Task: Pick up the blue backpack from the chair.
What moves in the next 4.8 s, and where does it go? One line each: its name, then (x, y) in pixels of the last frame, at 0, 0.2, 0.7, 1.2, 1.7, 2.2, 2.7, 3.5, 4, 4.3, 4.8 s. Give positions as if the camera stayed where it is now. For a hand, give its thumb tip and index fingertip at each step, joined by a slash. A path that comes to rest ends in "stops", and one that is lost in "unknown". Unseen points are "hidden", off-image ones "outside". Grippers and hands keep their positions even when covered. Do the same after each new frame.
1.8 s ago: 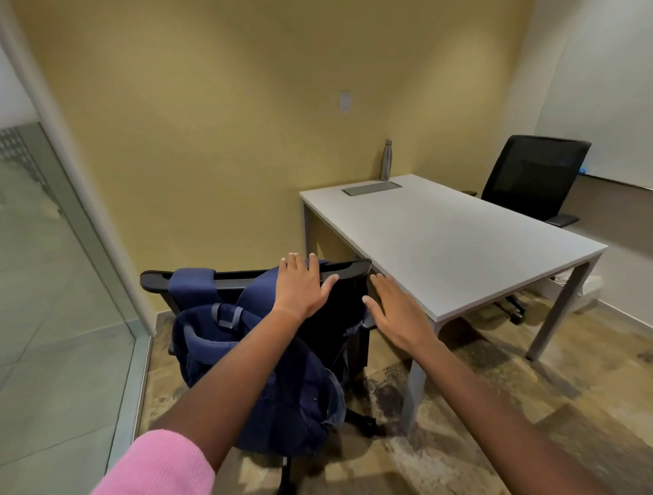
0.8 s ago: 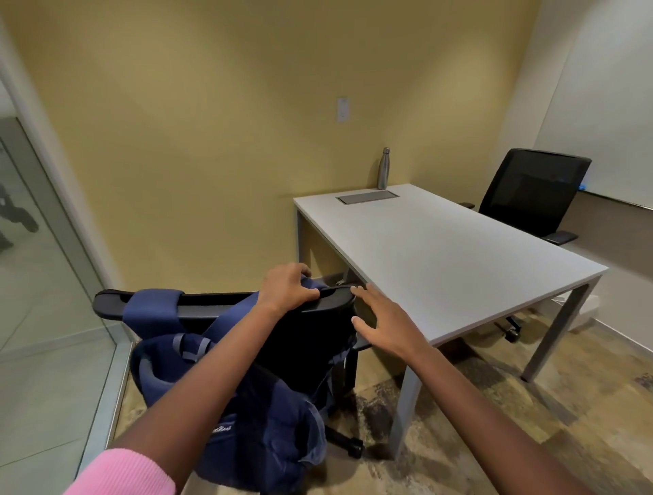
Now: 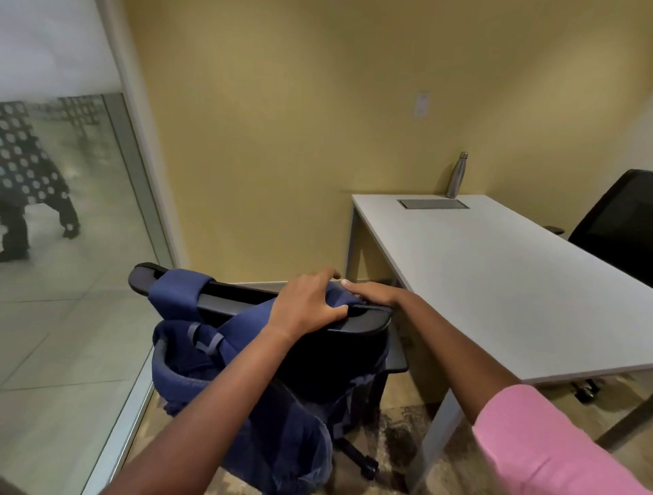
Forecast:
blue backpack: (250, 403) (250, 405) (269, 404) (270, 416) (243, 441) (202, 461) (194, 462) (207, 454) (214, 442) (203, 438) (172, 422)
left hand: (347, 302)/(338, 272) (349, 302)/(342, 269) (364, 313)/(365, 282) (374, 335)/(373, 291) (290, 383)/(289, 315) (202, 388)/(240, 349) (217, 407)/(250, 359) (223, 333)/(240, 292) (237, 289)/(243, 294) (217, 270)/(230, 285) (163, 248)/(183, 269)
right hand: (342, 282)/(336, 300) (351, 278)/(347, 291) (391, 282)/(396, 307) (364, 340)/(369, 287) (374, 338)/(370, 307) (374, 379)/(374, 337) (216, 462)/(281, 381) (267, 413)/(263, 393) (273, 409)/(271, 392) (270, 408)/(272, 381) (228, 374)/(229, 348)

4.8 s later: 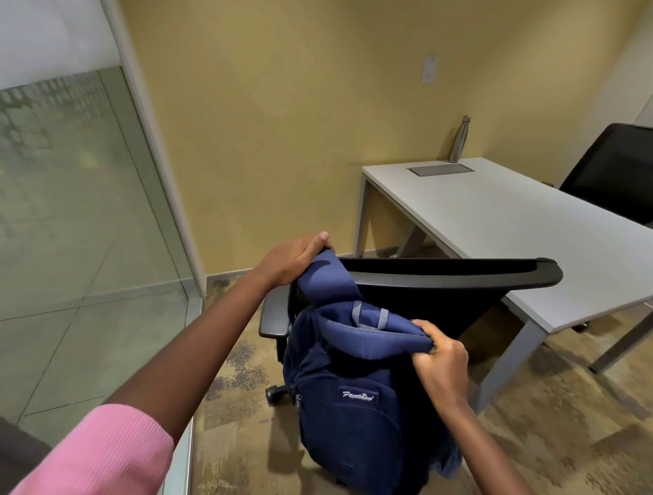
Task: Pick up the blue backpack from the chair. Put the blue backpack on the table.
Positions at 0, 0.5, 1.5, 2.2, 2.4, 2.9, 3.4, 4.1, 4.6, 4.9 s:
blue backpack: (362, 400) (310, 393) (198, 333) (190, 254) (190, 240) (201, 195) (232, 163) (277, 141) (303, 130) (324, 127)
left hand: (324, 234)/(334, 253) (257, 298)/(267, 289) (153, 277)/(155, 270) (133, 193)/(133, 197) (136, 180)/(138, 179) (147, 151)/(147, 147) (196, 129)/(196, 125) (255, 112)/(255, 110) (288, 100)/(289, 100) (311, 97)/(312, 97)
right hand: (418, 347)/(408, 323) (350, 332)/(340, 306) (262, 262)/(256, 246) (242, 222)/(272, 219) (248, 212)/(259, 213) (245, 169)/(262, 171) (269, 140)/(281, 142) (310, 124)/(319, 125) (335, 115)/(344, 117) (357, 110)/(366, 112)

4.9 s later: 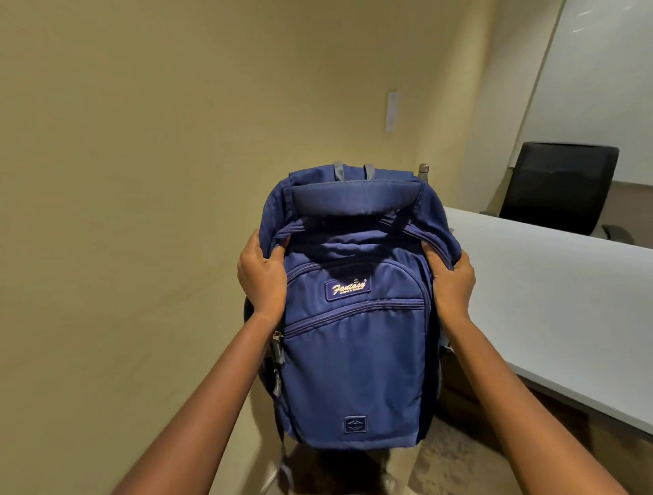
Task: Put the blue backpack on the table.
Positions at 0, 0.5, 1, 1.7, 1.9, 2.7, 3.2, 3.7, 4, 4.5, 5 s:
blue backpack: (352, 309) (370, 231) (390, 203) (382, 212) (382, 212) (377, 213) (374, 215) (377, 213) stops
left hand: (277, 238)/(275, 234) (318, 179)/(319, 177) (353, 159)/(350, 155) (354, 175)/(348, 174) (358, 176)/(348, 172) (395, 251)/(391, 229) (391, 249)/(387, 228) (398, 266)/(391, 246) (390, 286)/(384, 266) (377, 303)/(367, 282) (385, 358)/(370, 330)
right hand: (429, 243)/(438, 239) (427, 181)/(435, 181) (426, 153)/(430, 157) (401, 163)/(402, 165) (404, 165)/(406, 165) (415, 249)/(425, 251) (412, 248)/(426, 257) (412, 255)/(422, 258) (406, 272)/(416, 269) (396, 304)/(408, 292) (406, 362)/(419, 343)

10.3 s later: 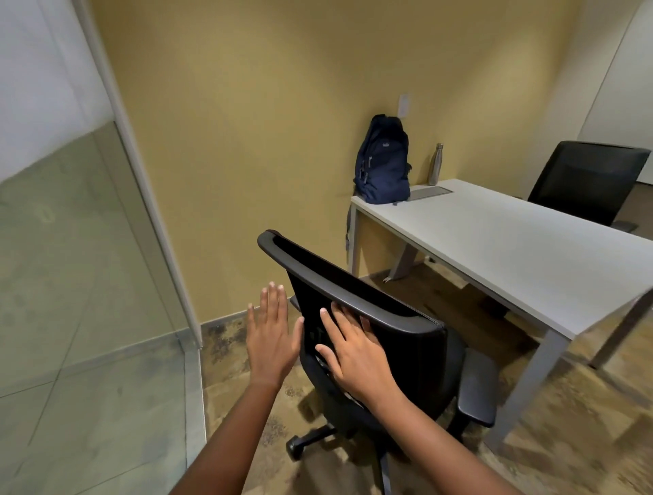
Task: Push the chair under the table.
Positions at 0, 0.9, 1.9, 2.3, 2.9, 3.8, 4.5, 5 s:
black mesh office chair: (372, 357) (364, 364) (389, 360) (393, 339) (390, 311) (396, 282) (405, 270) (399, 269)
left hand: (301, 318)/(277, 285) (330, 282)/(331, 255) (367, 271)/(357, 277) (373, 244)/(371, 241) (367, 212)/(370, 211) (366, 182)/(371, 186) (370, 174)/(369, 181) (362, 171)/(366, 176)
right hand: (317, 342)/(323, 303) (353, 306)/(366, 283) (450, 282)/(453, 278) (448, 252)/(449, 254) (411, 222)/(419, 223) (386, 191)/(401, 194) (386, 180)/(397, 189) (373, 177)/(384, 186)

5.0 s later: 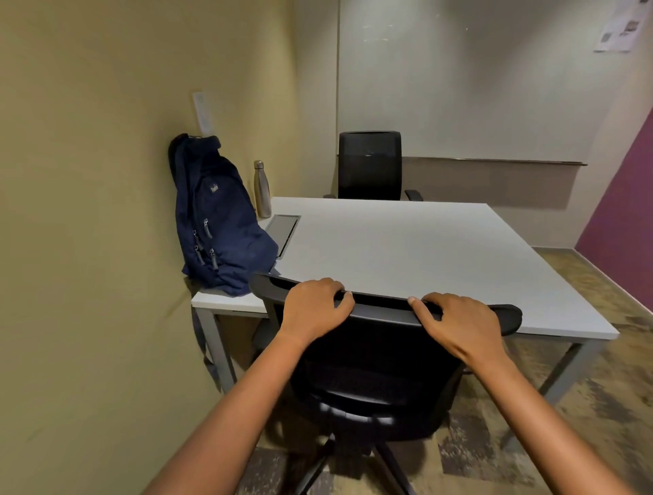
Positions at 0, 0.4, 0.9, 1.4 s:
black mesh office chair: (372, 369) (368, 347) (369, 315) (372, 314)
left hand: (348, 287)/(345, 288) (343, 267)/(341, 271) (350, 249)/(347, 254) (346, 247)/(344, 250)
right hand: (410, 296)/(417, 297) (399, 274)/(409, 278) (401, 250)/(407, 256) (423, 254)/(417, 256)

